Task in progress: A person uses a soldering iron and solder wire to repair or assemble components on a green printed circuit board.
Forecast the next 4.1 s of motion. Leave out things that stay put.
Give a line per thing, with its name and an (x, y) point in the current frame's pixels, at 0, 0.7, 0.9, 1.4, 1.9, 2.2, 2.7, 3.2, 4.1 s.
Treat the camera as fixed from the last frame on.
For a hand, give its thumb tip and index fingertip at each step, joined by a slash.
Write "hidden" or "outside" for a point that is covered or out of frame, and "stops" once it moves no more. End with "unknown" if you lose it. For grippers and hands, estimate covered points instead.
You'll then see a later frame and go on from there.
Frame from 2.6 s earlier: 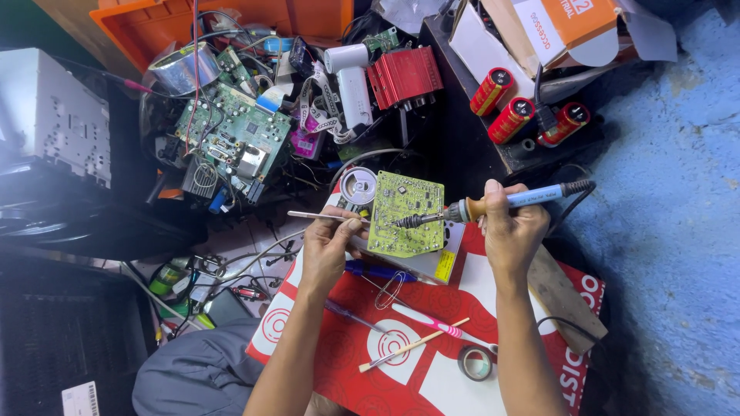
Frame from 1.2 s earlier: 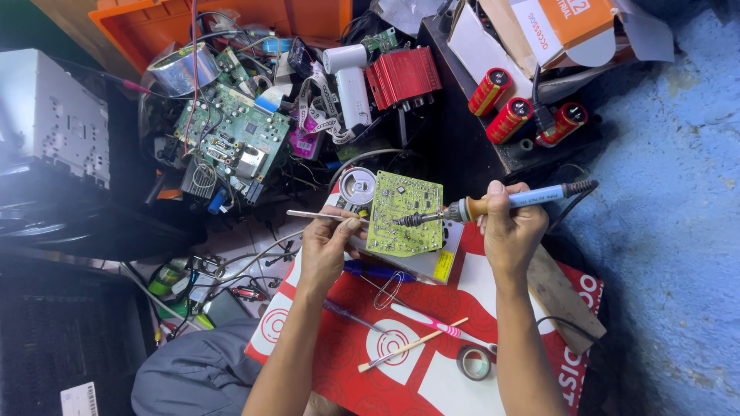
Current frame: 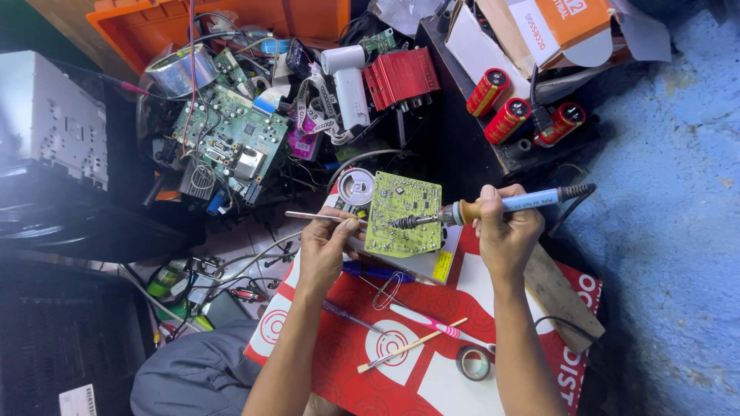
blue-handled soldering iron: (472, 210) (471, 210) (471, 211) (472, 211) (471, 212) (471, 212) (470, 248) (458, 290) (451, 292)
right hand: (487, 186)/(476, 205) (487, 187)/(476, 204) (488, 188)/(477, 206) (486, 188)/(478, 203) (486, 191)/(479, 206) (486, 190)/(477, 206) (484, 239)/(481, 244) (460, 299)/(465, 284) (454, 303)/(456, 290)

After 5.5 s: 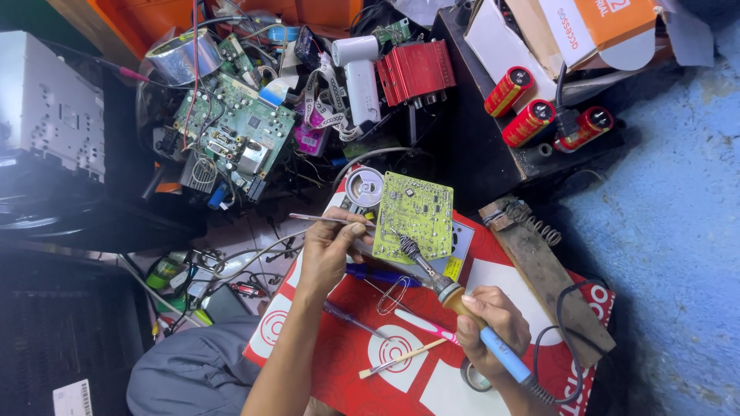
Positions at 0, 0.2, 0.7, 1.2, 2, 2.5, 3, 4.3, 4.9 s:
blue-handled soldering iron: (462, 305) (462, 304) (464, 301) (465, 300) (483, 258) (478, 258) (480, 256) (476, 258) (479, 233)
right hand: (463, 319)/(467, 304) (463, 316)/(468, 303) (466, 316)/(469, 300) (467, 317)/(473, 303) (504, 247)/(493, 260) (496, 250)/(486, 260) (497, 247)/(490, 263) (495, 248)/(487, 260) (471, 253)/(484, 220)

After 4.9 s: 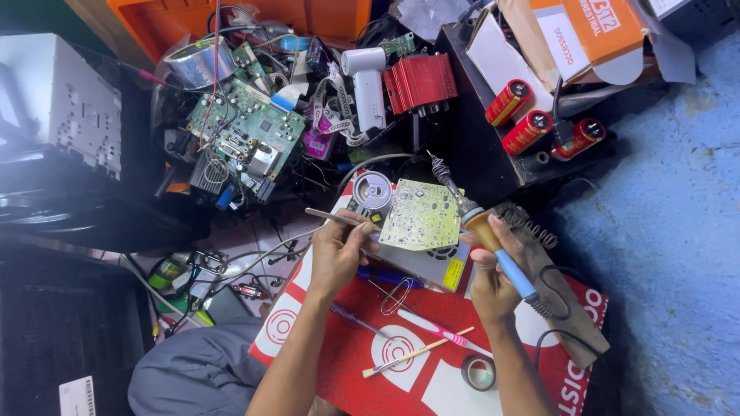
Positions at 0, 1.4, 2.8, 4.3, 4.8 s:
yellow-green circuit board: (422, 216) (423, 216) (421, 231) (434, 230) (437, 231)
blue-handled soldering iron: (484, 233) (459, 230) (461, 233) (476, 255) (480, 252)
metal tweezers: (342, 220) (342, 211) (357, 278) (340, 309) (353, 315)
left hand: (372, 223)/(374, 226) (370, 222)/(373, 232) (380, 269)/(387, 275) (357, 300)/(353, 277) (361, 296)/(361, 296)
right hand: (477, 252)/(489, 222) (441, 247)/(439, 236) (421, 255)/(440, 237) (436, 268)/(471, 261) (441, 266)/(473, 260)

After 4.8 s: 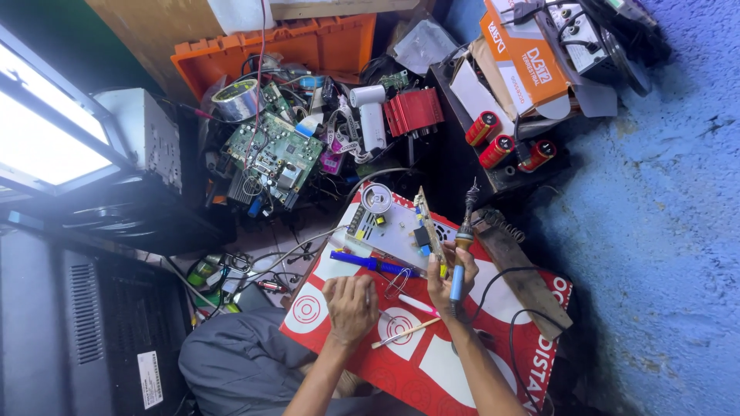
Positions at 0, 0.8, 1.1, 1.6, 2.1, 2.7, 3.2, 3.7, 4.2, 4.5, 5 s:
yellow-green circuit board: (429, 231) (432, 226) (431, 228) (439, 216) (437, 213) (438, 215) (439, 218) (437, 220) stops
blue-handled soldering iron: (462, 246) (469, 242) (465, 240) (479, 229) (482, 232) (479, 236) (477, 232) (471, 235) (462, 245) (460, 244) (458, 250)
metal tweezers: (365, 296) (365, 295) (365, 294) (365, 293) (366, 290) (368, 291) (368, 305) (422, 275) (436, 272) (438, 274) (440, 276)
left hand: (372, 282)/(371, 282) (373, 282)/(372, 283) (374, 281)/(374, 280) (375, 279)/(375, 278) (375, 277)/(376, 276) (377, 278)/(377, 276) (377, 292)/(376, 285) (430, 266)/(431, 254) (445, 267)/(440, 239) stops
right hand: (433, 258)/(457, 252) (438, 253)/(462, 249) (443, 251)/(461, 247) (455, 240)/(475, 233) (461, 240)/(483, 230) (454, 248)/(478, 236) (451, 251)/(476, 239) (445, 256)/(467, 246) (438, 262)/(462, 255) (438, 270)/(459, 254) (436, 268)/(454, 254)

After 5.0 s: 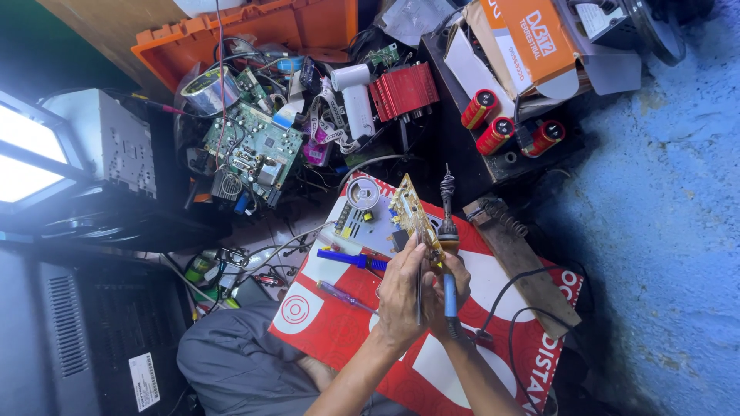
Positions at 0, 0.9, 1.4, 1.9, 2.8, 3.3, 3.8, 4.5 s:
yellow-green circuit board: (416, 220) (411, 219) (395, 227) (394, 224) (386, 227) (382, 228) (384, 228) (417, 222)
blue-handled soldering iron: (449, 248) (443, 250) (412, 259) (423, 253) (429, 210) (427, 218) (440, 194) (488, 196)
metal tweezers: (419, 287) (418, 284) (358, 277) (339, 252) (327, 244) (317, 230) (325, 205) (349, 158)
left hand: (429, 275)/(421, 244) (423, 269)/(416, 240) (368, 263)/(367, 240) (352, 240)/(357, 222) (342, 237)/(349, 221) (334, 221)/(345, 212) (348, 201)/(357, 199) (368, 162)/(380, 160)
right hand: (424, 269)/(445, 253) (424, 271)/(433, 258) (395, 271)/(403, 265) (395, 266)/(413, 258) (379, 252)/(418, 214) (382, 253)/(415, 227) (402, 218)/(432, 201) (483, 226)/(490, 210)

